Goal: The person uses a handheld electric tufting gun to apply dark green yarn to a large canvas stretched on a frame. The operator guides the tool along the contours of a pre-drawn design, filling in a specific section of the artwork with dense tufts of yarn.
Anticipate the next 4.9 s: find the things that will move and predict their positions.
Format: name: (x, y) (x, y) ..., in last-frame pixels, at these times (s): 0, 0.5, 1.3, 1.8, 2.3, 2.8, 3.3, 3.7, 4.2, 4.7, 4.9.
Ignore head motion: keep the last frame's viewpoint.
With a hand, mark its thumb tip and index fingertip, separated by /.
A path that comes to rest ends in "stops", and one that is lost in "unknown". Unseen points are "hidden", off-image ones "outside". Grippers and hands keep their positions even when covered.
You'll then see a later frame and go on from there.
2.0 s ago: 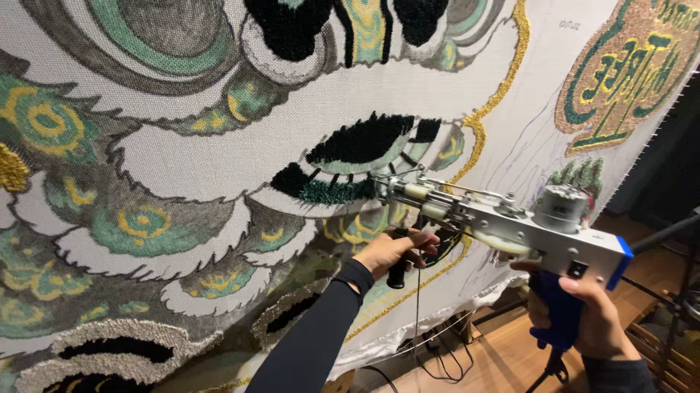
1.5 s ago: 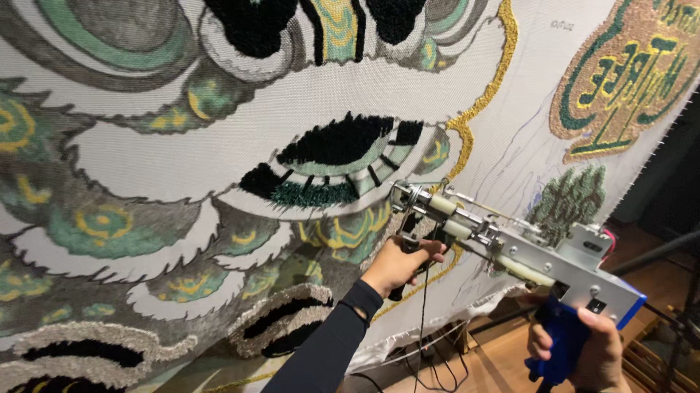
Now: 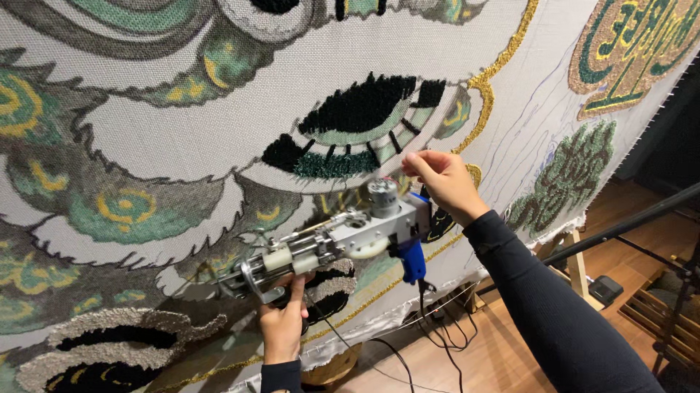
silver and blue tufting gun: (345, 242) (369, 248) (349, 252) (356, 256) (386, 242) (445, 234) (493, 219) (509, 206) (513, 210) (509, 217) (512, 223)
dark green yarn strand: (326, 322) (348, 324) (344, 316) (344, 323) (354, 322) (391, 300) (425, 285) (438, 280) (440, 281) (437, 288) (435, 293)
left hand: (299, 281)/(294, 274) (332, 284)/(328, 278) (333, 285)/(327, 283) (332, 291)/(329, 290) (338, 281)/(338, 274) (389, 261)/(389, 257) (426, 240)/(426, 230) (436, 224)/(438, 223) (447, 229)/(441, 229) (433, 235)/(435, 236) (437, 245)/(441, 249)
right hand: (412, 158)/(403, 167) (380, 187)/(384, 185) (356, 201)/(367, 191) (366, 181)/(371, 181) (476, 226)/(441, 233) (512, 248)/(491, 274) (562, 241)/(532, 268) (585, 233)/(549, 261) (585, 240)/(556, 267) (570, 249)/(551, 270) (570, 257)/(553, 273)

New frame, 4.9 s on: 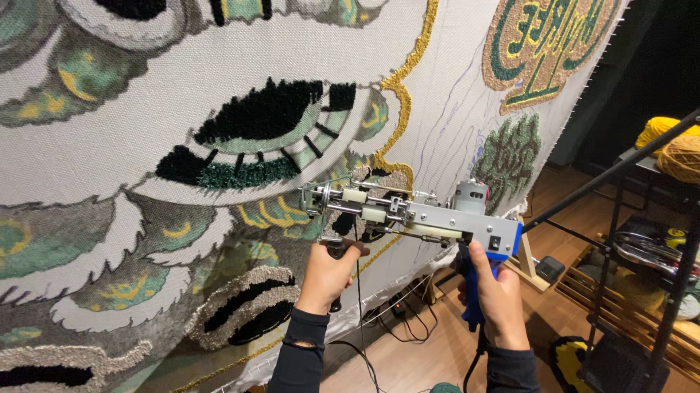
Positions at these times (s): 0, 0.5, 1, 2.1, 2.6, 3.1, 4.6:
dark green yarn strand: (359, 297) (361, 296) (358, 284) (353, 276) stops
left hand: (357, 248)/(363, 252) (361, 246)/(364, 250) (359, 237)/(360, 234) (351, 221)/(350, 214) (356, 220)/(352, 216) (359, 218)/(353, 215) (357, 214)/(348, 214)
right hand: (476, 245)/(466, 263) (480, 246)/(472, 266) (482, 258)/(463, 267) (463, 256)/(455, 263) (462, 256)/(456, 261) (460, 252)/(450, 261) (453, 244)/(447, 252)

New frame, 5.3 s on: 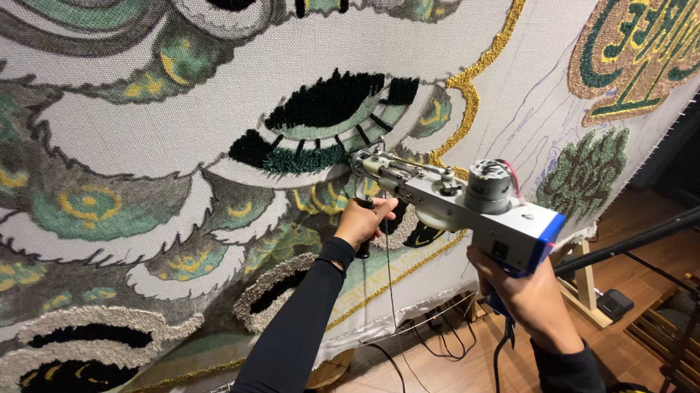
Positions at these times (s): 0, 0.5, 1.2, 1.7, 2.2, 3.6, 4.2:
silver and blue tufting gun: (459, 207) (450, 208) (440, 206) (440, 204) (441, 201) (435, 199) (458, 194)
dark green yarn strand: (389, 273) (378, 273) (377, 262) (372, 263) (387, 265) (379, 270) (400, 264)
left hand: (395, 201)/(394, 207) (383, 213)/(363, 234) (349, 208)/(343, 212) (346, 204)/(341, 210) (346, 200)/(339, 208) (345, 195)/(339, 204) (383, 199)/(383, 186)
right hand: (472, 258)/(479, 262) (462, 256)/(471, 252) (449, 255)/(459, 249) (448, 255)/(456, 254) (448, 254)/(457, 251) (444, 251)/(455, 249) (475, 249)/(473, 250)

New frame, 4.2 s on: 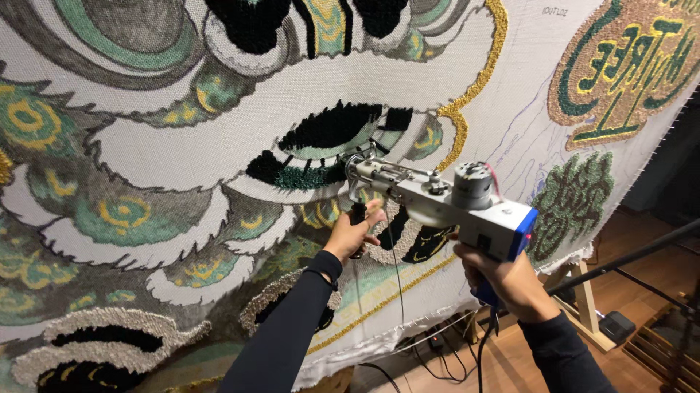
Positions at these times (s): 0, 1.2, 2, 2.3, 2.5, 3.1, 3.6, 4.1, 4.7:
silver and blue tufting gun: (446, 205) (495, 226) (481, 219) (467, 214) (456, 214) (437, 212) (435, 210) (429, 212) (429, 211)
dark green yarn strand: (397, 271) (407, 293) (401, 288) (390, 286) (384, 280) (374, 271) (381, 268) (369, 266) (366, 269)
left hand: (380, 211)/(381, 200) (417, 237)/(419, 237) (409, 231)/(411, 237) (397, 225)/(397, 228) (384, 221)/(383, 222) (355, 213)/(340, 225) (355, 210)/(341, 221) stops
right hand: (460, 252)/(459, 253) (529, 269)/(527, 287) (512, 259)/(513, 276) (490, 254)/(490, 265) (471, 255)/(471, 256) (444, 254)/(453, 263) (441, 252)/(452, 261) (438, 254)/(441, 244) (438, 257)/(444, 251)

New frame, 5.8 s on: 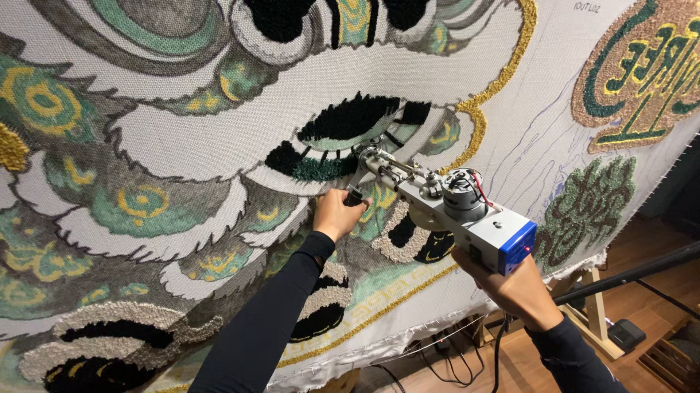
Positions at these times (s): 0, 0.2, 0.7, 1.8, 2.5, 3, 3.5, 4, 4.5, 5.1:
silver and blue tufting gun: (451, 211) (451, 210) (475, 211) (510, 232) (494, 223) (465, 212) (463, 211) stops
dark green yarn strand: (386, 262) (388, 263) (400, 273) (414, 291) (407, 284) (386, 276) (385, 269) (389, 267) (405, 267) (399, 262)
left hand: (370, 201)/(357, 214) (371, 202)/(358, 215) (400, 208)/(387, 193) (431, 237)/(430, 241) (422, 228)/(420, 231) (398, 215)/(394, 220) (394, 207)/(393, 211) (392, 203)/(392, 207) (391, 200)/(392, 199) (394, 200)/(394, 201)
right hand: (459, 261)/(462, 253) (459, 259)/(465, 259) (490, 254)/(486, 259) (544, 273)/(538, 294) (523, 265)/(520, 289) (478, 254)/(483, 261) (474, 252)/(486, 269) (469, 251)/(481, 266) stops

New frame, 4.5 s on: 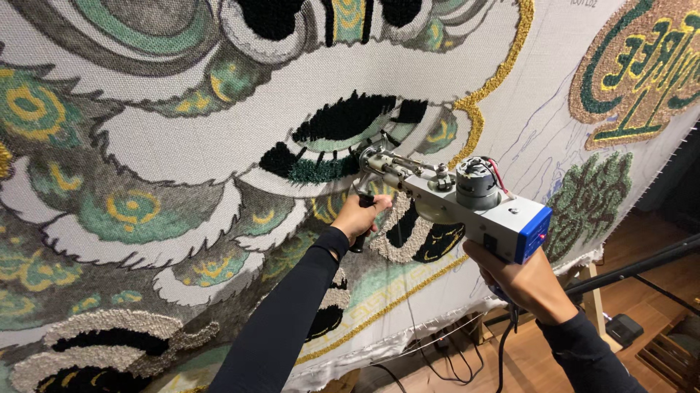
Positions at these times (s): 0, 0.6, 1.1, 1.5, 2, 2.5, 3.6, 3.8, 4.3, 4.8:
silver and blue tufting gun: (459, 203) (459, 205) (487, 208) (532, 222) (520, 231) (510, 224) (464, 212) (465, 209) stops
dark green yarn strand: (404, 267) (398, 263) (413, 276) (421, 292) (417, 296) (409, 290) (388, 267) (391, 265) (400, 261) (414, 260)
left hand: (388, 200)/(389, 199) (391, 200)/(391, 201) (409, 214)/(410, 203) (440, 224)/(446, 224) (436, 236)/(438, 236) (426, 234)/(428, 234) (395, 204)/(395, 213) (393, 202)/(393, 205) (390, 200)/(391, 201) (392, 200)/(392, 199)
right hand: (470, 247)/(482, 264) (471, 251)/(479, 260) (511, 254)/(501, 249) (569, 268)/(549, 270) (557, 275)/(546, 280) (545, 265)/(535, 277) (478, 254)/(488, 263) (477, 254)/(489, 264) (476, 250)/(487, 266) (480, 251)/(480, 256)

